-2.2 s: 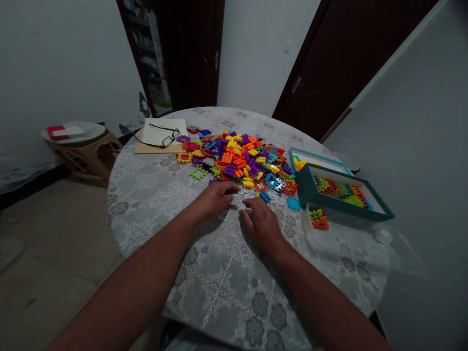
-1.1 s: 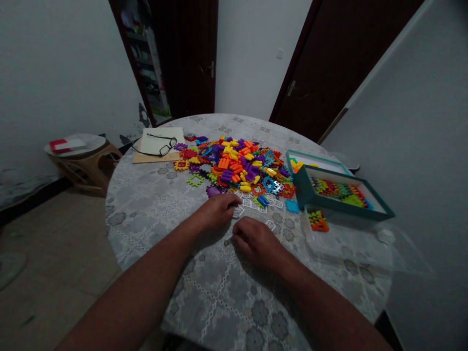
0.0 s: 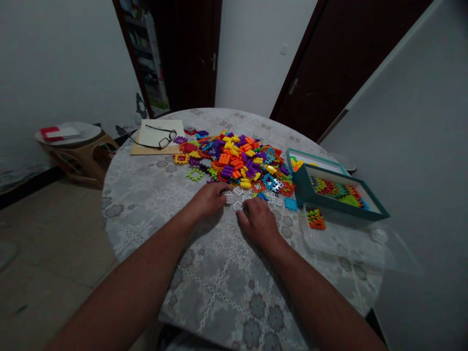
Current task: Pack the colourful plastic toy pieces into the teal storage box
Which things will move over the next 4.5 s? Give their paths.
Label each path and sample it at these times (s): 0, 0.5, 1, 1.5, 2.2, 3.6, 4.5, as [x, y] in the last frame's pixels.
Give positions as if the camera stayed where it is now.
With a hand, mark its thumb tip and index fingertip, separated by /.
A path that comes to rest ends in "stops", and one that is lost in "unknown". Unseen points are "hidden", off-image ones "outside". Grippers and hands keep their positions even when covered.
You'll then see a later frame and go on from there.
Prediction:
stack of small white square pieces: [237, 205] [237, 205] [237, 202] [238, 205] [243, 209] stops
left hand: [223, 199]/[235, 194] [229, 206]/[240, 199] [230, 205]/[238, 199] [234, 206]/[240, 199] [236, 211]/[243, 205] [235, 214]/[244, 209] [232, 213]/[243, 209]
right hand: [241, 211]/[243, 208] [242, 211]/[244, 207] [242, 211]/[244, 205] [246, 213]/[245, 209] [250, 217]/[252, 212] stops

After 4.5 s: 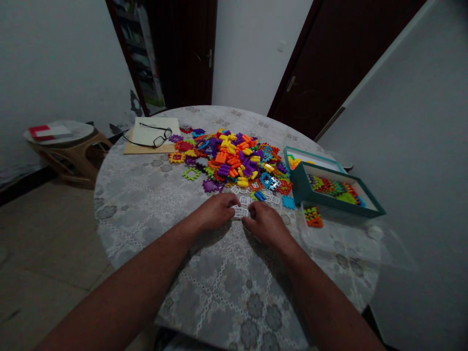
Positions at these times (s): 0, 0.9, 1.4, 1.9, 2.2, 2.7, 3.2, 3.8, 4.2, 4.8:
left hand: [229, 212]/[240, 208] [237, 208]/[245, 205] [239, 213]/[247, 207] [236, 209]/[246, 204] [236, 211]/[246, 206] [236, 212]/[247, 209] [234, 210]/[243, 208] [232, 208]/[241, 206] [234, 211]/[243, 210] [237, 211]/[243, 212]
right hand: [246, 218]/[249, 214] [248, 214]/[246, 214] [246, 213]/[245, 213] [258, 235]/[251, 223] [251, 230]/[249, 223] [246, 228]/[246, 222] [242, 230]/[241, 219] [241, 229]/[240, 223] [245, 218]/[248, 221] [257, 217]/[258, 216]

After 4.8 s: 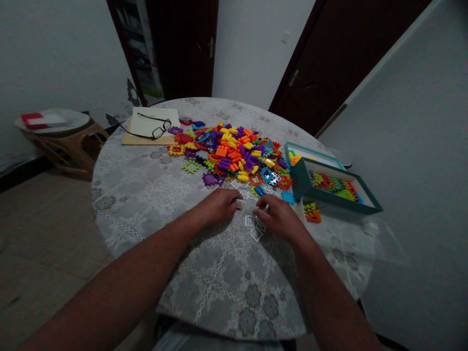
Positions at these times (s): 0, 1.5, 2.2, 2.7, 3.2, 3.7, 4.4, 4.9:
right hand: [256, 211]/[257, 210] [247, 205]/[240, 204] [262, 219]/[261, 221] [250, 208]/[249, 208] [258, 212]/[257, 212] [265, 230]/[263, 223] [254, 225]/[254, 219] [254, 226]/[251, 219]

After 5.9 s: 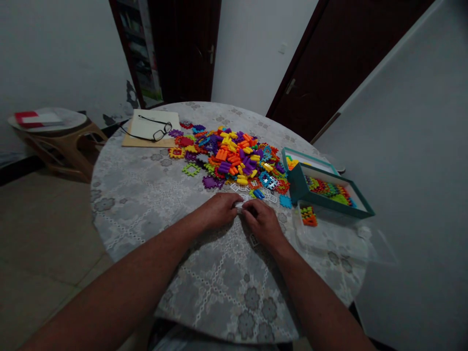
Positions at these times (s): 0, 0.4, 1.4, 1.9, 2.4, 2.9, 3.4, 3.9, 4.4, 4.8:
stack of small white square pieces: [239, 206] [240, 205] [239, 203] [241, 206] [241, 204] [244, 211] [368, 220] [375, 240] [376, 240] [371, 242]
left hand: [234, 212]/[245, 207] [236, 210]/[245, 206] [235, 208]/[243, 200] [234, 209]/[243, 199] [237, 209]/[244, 189] [244, 215]/[250, 193] [248, 215]/[247, 204] stops
right hand: [245, 211]/[243, 211] [259, 218]/[256, 216] [259, 231]/[255, 229] [248, 211]/[247, 213] [244, 210]/[245, 203] [244, 219]/[244, 211] [363, 225]/[361, 221] [366, 242]/[367, 238] [373, 244]/[370, 237] [386, 242]/[380, 230]

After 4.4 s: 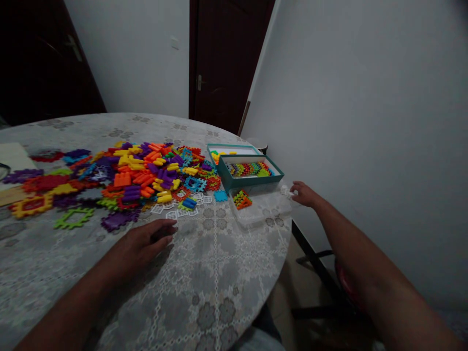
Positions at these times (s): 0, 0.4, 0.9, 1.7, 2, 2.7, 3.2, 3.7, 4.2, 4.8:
blue ridged block: [189, 204] [189, 204] [189, 204] [177, 223] [177, 218] [165, 207] [172, 208] [175, 187] [177, 201] [193, 188]
lime green square frame piece: [184, 207] [184, 207] [184, 207] [166, 221] [164, 223] [130, 220] [135, 224] [146, 227] [153, 234] [154, 236]
left hand: [177, 238]/[177, 226] [176, 237]/[177, 226] [164, 226]/[168, 223] [164, 227]/[168, 217] [160, 223]/[164, 214] [118, 226]/[121, 220] [121, 226]/[120, 216] [135, 229]/[143, 222] [143, 233]/[152, 226] [146, 230]/[153, 224]
right hand: [293, 197]/[290, 193] [297, 192]/[292, 186] [219, 227]/[208, 220] [174, 228]/[170, 219] [178, 224]/[171, 217] [166, 210]/[160, 205] [169, 214]/[165, 203] [169, 190]/[169, 185] [177, 206]/[171, 201] [181, 191]/[185, 185]

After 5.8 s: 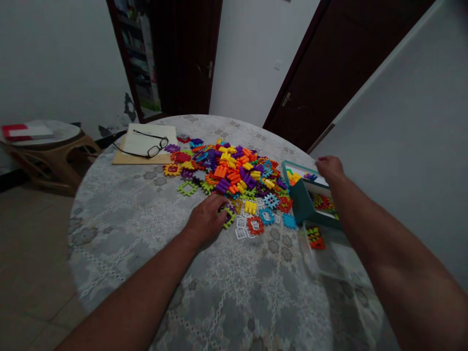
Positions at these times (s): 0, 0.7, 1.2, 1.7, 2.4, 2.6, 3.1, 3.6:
yellow ridged block: [250, 207] [250, 207] [248, 210] [249, 196] [240, 197] [240, 203] [239, 206] [247, 205]
left hand: [223, 210]/[228, 206] [222, 214]/[226, 203] stops
right hand: [314, 161]/[314, 159] [256, 210]/[254, 201] [250, 210]/[247, 204] [252, 198]/[247, 190] [244, 204]/[242, 199] [245, 209]/[241, 203] [240, 207]/[239, 198] [247, 206]/[245, 199]

